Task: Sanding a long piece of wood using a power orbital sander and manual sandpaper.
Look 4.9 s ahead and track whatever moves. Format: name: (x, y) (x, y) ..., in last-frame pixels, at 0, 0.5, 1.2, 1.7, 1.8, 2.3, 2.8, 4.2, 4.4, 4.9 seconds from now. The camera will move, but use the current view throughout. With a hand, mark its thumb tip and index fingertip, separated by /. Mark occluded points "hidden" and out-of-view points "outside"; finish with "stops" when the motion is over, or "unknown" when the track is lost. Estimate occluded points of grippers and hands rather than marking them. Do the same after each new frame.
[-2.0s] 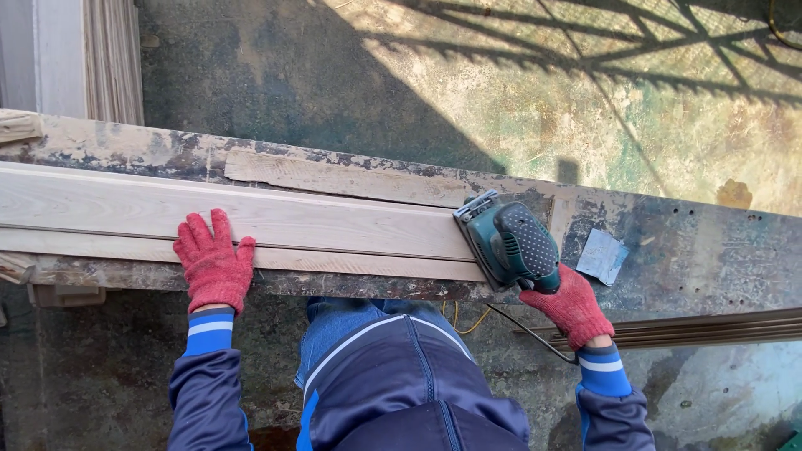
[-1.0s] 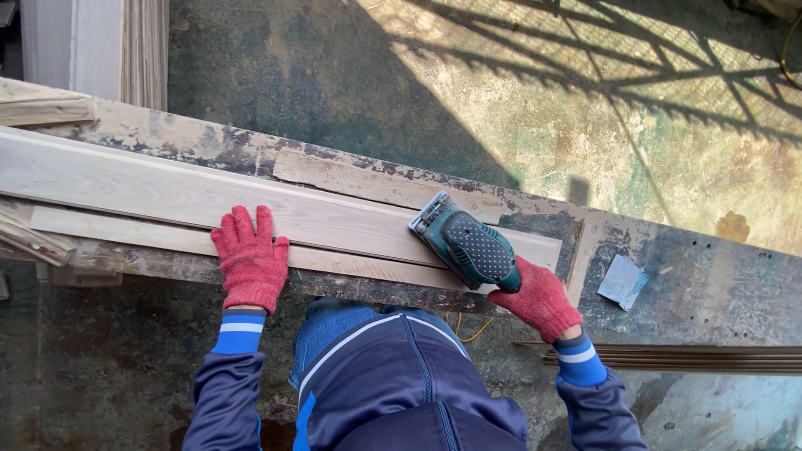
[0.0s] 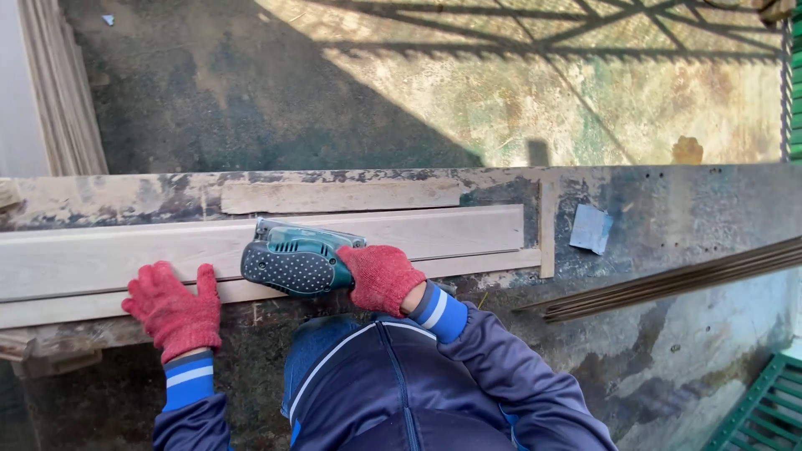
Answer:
teal power orbital sander: (298, 259) (414, 249) (523, 237) (427, 252) (402, 245) (304, 254) (400, 253) (490, 257) (508, 240) (596, 239)
left hand: (210, 270)/(170, 271) (205, 275)/(139, 269) (199, 280)/(132, 273) (202, 280)/(134, 274) (198, 280)/(136, 274) (199, 277)/(166, 257) (234, 265)/(157, 272) (338, 249)/(277, 230) stops
right hand: (353, 288)/(342, 255) (447, 297)/(450, 266) (526, 285)/(539, 277) (447, 309)/(455, 276) (423, 300)/(434, 270) (345, 292)/(352, 268) (429, 299)/(433, 269) (517, 299)/(529, 276) (527, 288)/(542, 265) (600, 285)/(614, 279)

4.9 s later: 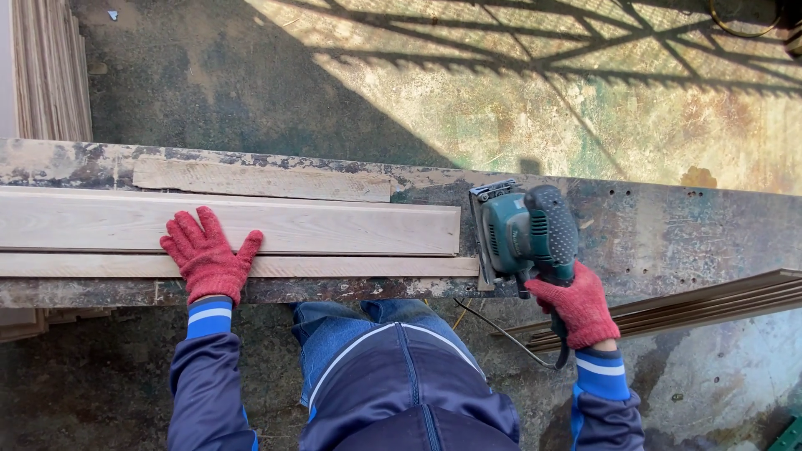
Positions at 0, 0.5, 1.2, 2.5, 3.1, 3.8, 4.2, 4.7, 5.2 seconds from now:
teal power orbital sander: (524, 236) (636, 242) (623, 249) hidden hidden hidden hidden hidden hidden
blue sandpaper piece: (538, 239) (538, 239) (538, 239) (320, 209) (252, 231) (156, 214) outside outside outside
long pale wooden plank: (200, 223) (200, 223) (200, 223) (200, 223) (200, 223) (208, 226) (216, 231) (147, 236) (83, 226)
left hand: (261, 231)/(203, 209) (254, 238)/(188, 213) (247, 237)/(186, 220) outside outside outside outside outside outside
right hand: (524, 284)/(542, 280) (634, 274)/(628, 264) (612, 279)/(601, 290) (297, 222)/(313, 207) (223, 240)/(247, 210) (112, 221)/(147, 196) outside outside outside

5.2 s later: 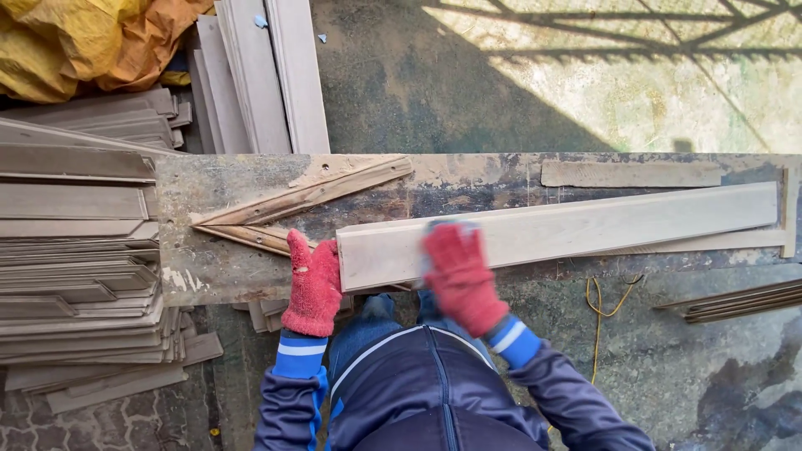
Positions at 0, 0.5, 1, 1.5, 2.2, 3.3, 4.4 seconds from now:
blue sandpaper piece: (451, 234) (358, 244) (355, 251) (384, 218) (521, 226) (551, 228) (530, 246)
long pale wooden plank: (556, 232) (560, 235) (562, 224) (566, 231) (537, 238) (565, 238) (558, 236)
left hand: (288, 229)/(347, 238) (284, 237)/(334, 241) (273, 229)/(336, 233) (276, 234)/(348, 229) (332, 247)/(331, 258) (442, 232)/(417, 205) (441, 230)/(417, 205)
right hand: (424, 276)/(422, 238) (337, 289)/(327, 248) (338, 301)/(326, 262) (364, 243)/(364, 204) (510, 234)/(523, 207) (554, 240)/(559, 212) (534, 265)/(530, 235)

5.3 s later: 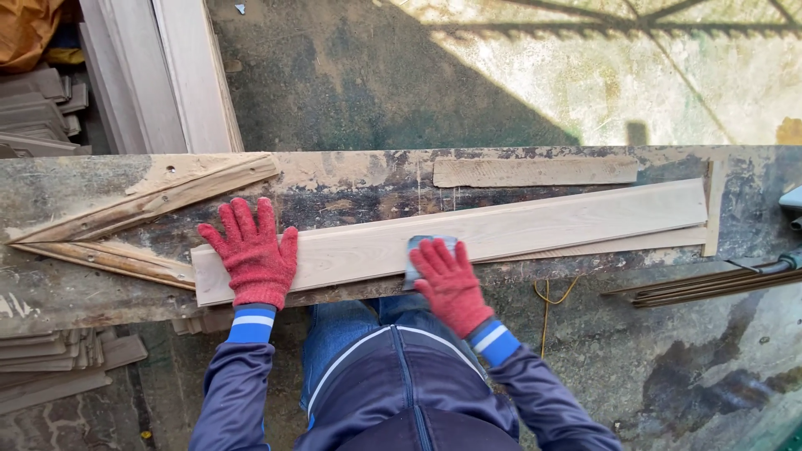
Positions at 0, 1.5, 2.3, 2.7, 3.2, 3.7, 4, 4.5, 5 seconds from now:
blue sandpaper piece: (429, 257) (421, 226) (460, 218) (498, 226) (485, 237) (464, 236) (465, 240) (473, 216) (409, 221)
long pale wooden plank: (454, 239) (446, 233) (438, 232) (437, 230) (432, 224) (427, 222) (424, 224) (425, 225) (437, 223)
left hand: (295, 230)/(264, 202) (290, 229)/(259, 202) (286, 230)/(254, 202) (285, 228)/(253, 199) stops
right hand: (412, 282)/(409, 251) (397, 250)/(407, 215) (431, 235)/(451, 206) (475, 230)/(505, 213) (462, 241)/(490, 226) (440, 242)/(460, 223) (448, 252)/(462, 229) (455, 223)/(475, 203) (390, 222)/(402, 189)

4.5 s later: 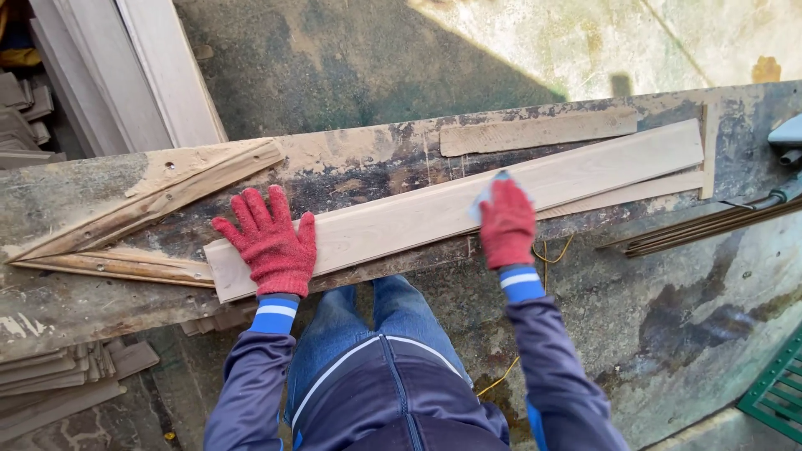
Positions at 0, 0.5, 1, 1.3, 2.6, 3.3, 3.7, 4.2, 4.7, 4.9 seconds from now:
blue sandpaper piece: (497, 194) (435, 203) (453, 199) (417, 211) (479, 233) (346, 220) (464, 198) (397, 226) (416, 224) (499, 203)
long pale wooden plank: (457, 207) (468, 203) (463, 204) (464, 205) (462, 207) (468, 208) (459, 205) (445, 215) (446, 219) (463, 210)
left hand: (310, 217)/(272, 190) (313, 217)/(274, 190) (311, 217)/(272, 190) (313, 215)/(273, 189) (310, 213)/(272, 186) (302, 212)/(270, 185) (293, 212)/(258, 185) (290, 219)/(250, 192) (302, 216)/(271, 188) (315, 224)/(284, 192)
right hand: (481, 202)/(498, 181) (416, 206)/(427, 172) (444, 196)/(464, 166) (395, 214)/(417, 180) (468, 233)/(481, 208) (323, 244)/(325, 204) (455, 188)/(478, 164) (384, 225)/(393, 189) (402, 225)/(411, 192) (489, 200)/(509, 175)

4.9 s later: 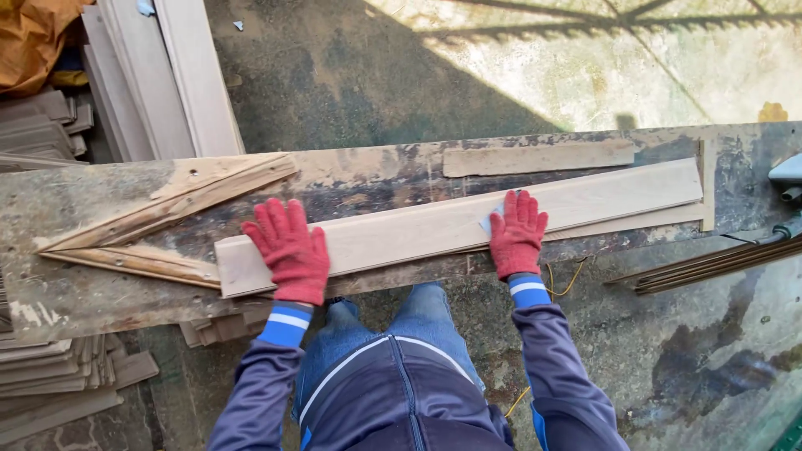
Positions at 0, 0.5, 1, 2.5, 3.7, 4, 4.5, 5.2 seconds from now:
blue sandpaper piece: (500, 218) (590, 203) (547, 209) (419, 247) (400, 245) (332, 265) (224, 276) (169, 295)
long pale wooden plank: (464, 222) (467, 221) (464, 224) (455, 230) (433, 239) (435, 235) (436, 230) (418, 251)
left hand: (322, 232)/(294, 201) (455, 235)/(432, 207) (452, 236)/(429, 210) (197, 225)/(173, 226) (142, 241)/(138, 250) (143, 241)/(139, 247) (153, 238)/(149, 246) (73, 285)/(132, 297)
right hand: (491, 215)/(510, 192) (579, 202)/(594, 175) (527, 221)/(531, 187) (408, 257)/(406, 224) (384, 250)/(398, 210) (312, 293)/(302, 251) (199, 311)/(183, 261) (141, 336)/(113, 292)

